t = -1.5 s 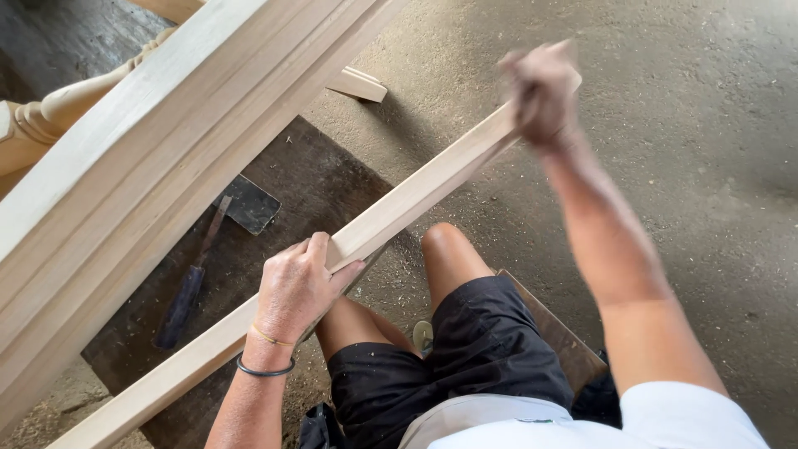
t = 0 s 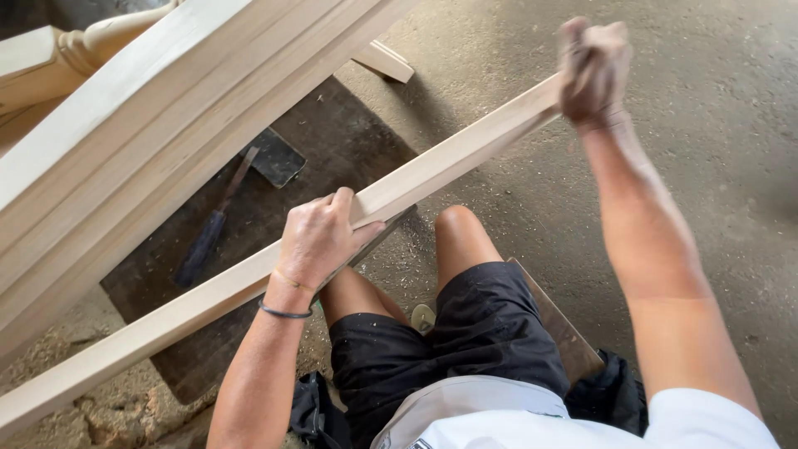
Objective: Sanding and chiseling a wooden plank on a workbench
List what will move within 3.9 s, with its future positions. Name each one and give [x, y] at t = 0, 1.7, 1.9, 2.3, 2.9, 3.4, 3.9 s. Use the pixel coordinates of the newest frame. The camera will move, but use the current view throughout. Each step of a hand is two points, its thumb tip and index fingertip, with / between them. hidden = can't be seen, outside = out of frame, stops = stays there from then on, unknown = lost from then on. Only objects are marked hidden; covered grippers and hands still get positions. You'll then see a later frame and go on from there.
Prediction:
long curved pale wooden plank: [312, 239] [234, 310] [201, 350] [168, 391] [260, 289] [271, 270] [282, 254]
folded brown sandpaper: [579, 81] hidden hidden hidden hidden [344, 175] [303, 232]
left hand: [384, 227]/[343, 216] [178, 404]/[144, 412] [164, 421]/[121, 434] [170, 427]/[132, 418] [131, 383]/[112, 416] [185, 361]/[165, 330] [272, 309]/[220, 271]
right hand: [577, 25]/[565, 72] [264, 198]/[245, 195] unknown

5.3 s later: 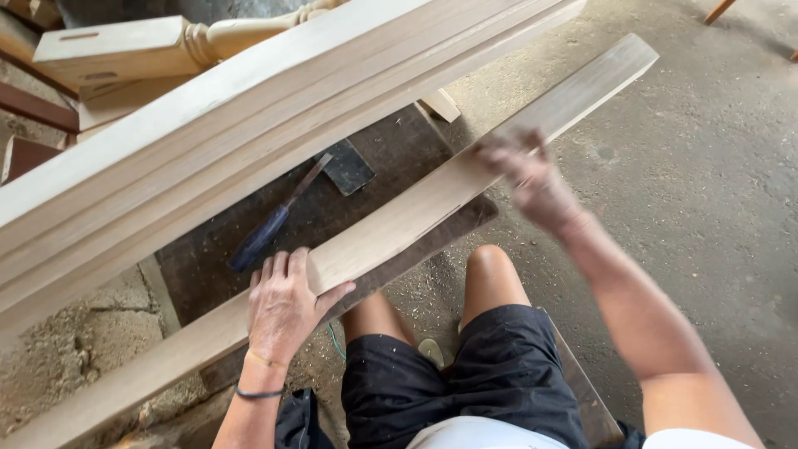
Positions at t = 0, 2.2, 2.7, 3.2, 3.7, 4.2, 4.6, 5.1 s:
long curved pale wooden plank: [355, 249] [377, 240] [346, 267] [349, 269] [290, 308] [309, 297] [293, 303] [250, 347]
folded brown sandpaper: [489, 152] [625, 58] [447, 183] [283, 303] [328, 266] [406, 231] hidden hidden
left hand: [353, 287]/[303, 255] [356, 288]/[303, 259] [323, 314]/[277, 276] [271, 349]/[213, 323] [209, 400]/[157, 375] [152, 443]/[96, 430] outside/[88, 437] outside/[87, 448]
right hand: [521, 173]/[479, 158] [645, 58]/[624, 57] [466, 202]/[442, 184] [329, 303]/[285, 302] [355, 276]/[322, 272] [429, 252]/[393, 242] [391, 272]/[343, 271] [170, 429]/outside

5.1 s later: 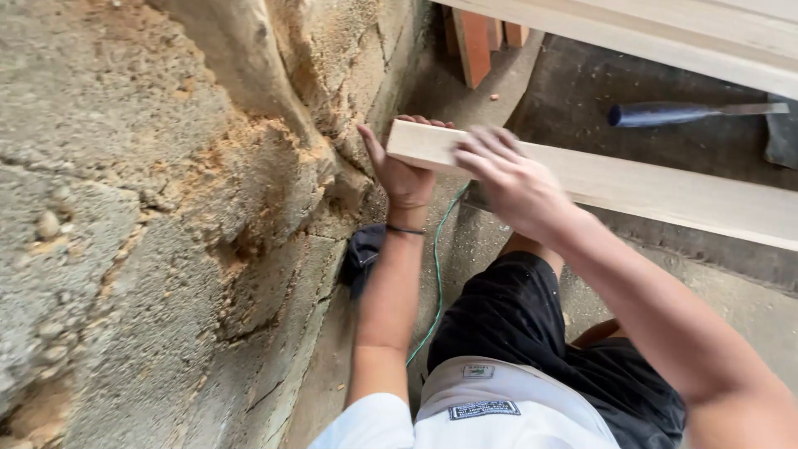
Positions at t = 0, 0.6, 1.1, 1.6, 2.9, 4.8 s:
long curved pale wooden plank: [605, 183] [597, 186] [603, 184] [635, 194] [731, 199] [679, 216]
left hand: [361, 130]/[412, 123] [369, 130]/[402, 126] [369, 132]/[414, 132] [366, 139]/[407, 138] [378, 120]/[403, 123] [384, 111]/[401, 107]
right hand: [489, 175]/[455, 157] [433, 159]/[399, 154] [537, 178]/[494, 154] [688, 226]/[663, 191] outside [622, 218]/[631, 182]

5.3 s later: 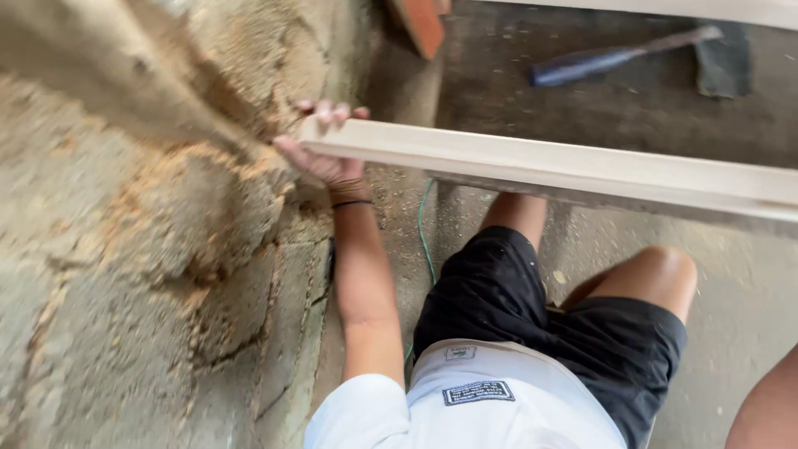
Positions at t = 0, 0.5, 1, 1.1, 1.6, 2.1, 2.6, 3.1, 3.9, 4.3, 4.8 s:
long curved pale wooden plank: [561, 165] [534, 162] [624, 156] [626, 153] [600, 158] [636, 163] [644, 151] [653, 131] [507, 188] [568, 195] [699, 189]
blue-handled chisel: [617, 57] [617, 57] [617, 57] [617, 57] [617, 57] [611, 67] [724, 64] [741, 180] [628, 191] [682, 201] [745, 202]
folded brown sandpaper: hidden hidden [688, 133] outside stops
left hand: [277, 144]/[302, 109] [295, 145]/[312, 119] [295, 82]/[299, 88] [282, 79]/[289, 87] [260, 120]/[280, 113] [291, 135]/[309, 131] [298, 108]/[301, 99] [316, 97]/[324, 102] [342, 202]/[333, 172] [390, 215]/[385, 180] [429, 226]/[434, 189]

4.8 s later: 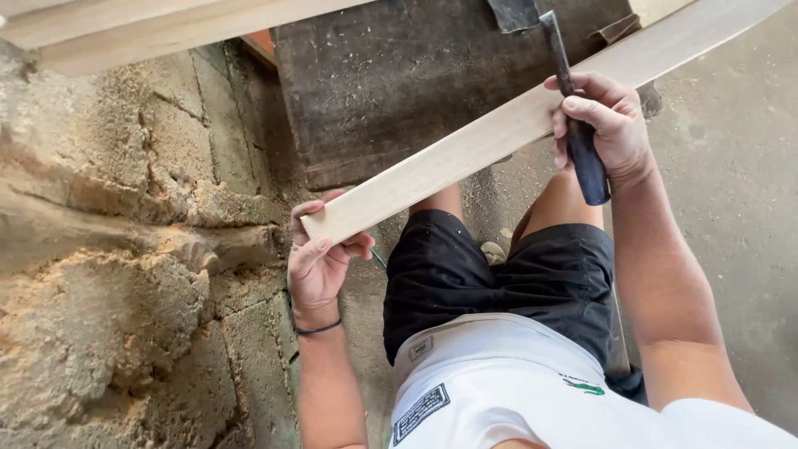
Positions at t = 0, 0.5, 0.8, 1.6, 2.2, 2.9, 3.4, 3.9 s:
long curved pale wooden plank: [530, 118] [433, 173] [392, 197] [371, 201] [375, 198] [382, 194] [419, 176] [394, 181]
blue-handled chisel: [575, 115] [491, 165] [427, 221] [405, 309] [402, 299] [398, 302] [379, 287] [394, 293]
left hand: [330, 244]/[320, 209] [314, 240]/[315, 215] [333, 258]/[312, 215] [329, 272]/[304, 215] [317, 261]/[308, 213] [317, 256]/[310, 212] [331, 221]/[331, 195] [324, 241]/[312, 203]
right hand: [565, 105]/[547, 85] [481, 161]/[464, 126] [415, 205]/[388, 169] [362, 279]/[329, 250] [356, 268]/[324, 241] [353, 273]/[321, 245] [332, 258]/[302, 245] [348, 265]/[312, 235]

